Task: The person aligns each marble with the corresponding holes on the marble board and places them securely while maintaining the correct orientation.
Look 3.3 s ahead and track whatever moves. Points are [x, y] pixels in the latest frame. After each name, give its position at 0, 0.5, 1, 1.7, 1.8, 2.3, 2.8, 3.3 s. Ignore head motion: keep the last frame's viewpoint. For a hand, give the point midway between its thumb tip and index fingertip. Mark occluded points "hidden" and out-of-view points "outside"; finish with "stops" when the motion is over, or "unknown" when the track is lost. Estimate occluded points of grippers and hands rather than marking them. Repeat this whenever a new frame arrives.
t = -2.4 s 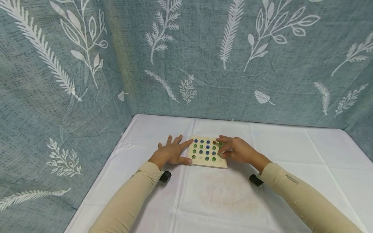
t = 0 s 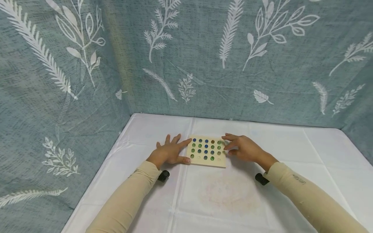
green glass marble: [226, 152] [239, 155] [241, 157] [236, 156] [235, 156] [231, 154] [223, 154] hidden
right hand: [218, 150] [230, 152] [231, 156] [227, 154] [227, 154] [222, 153] [214, 152] [198, 154]

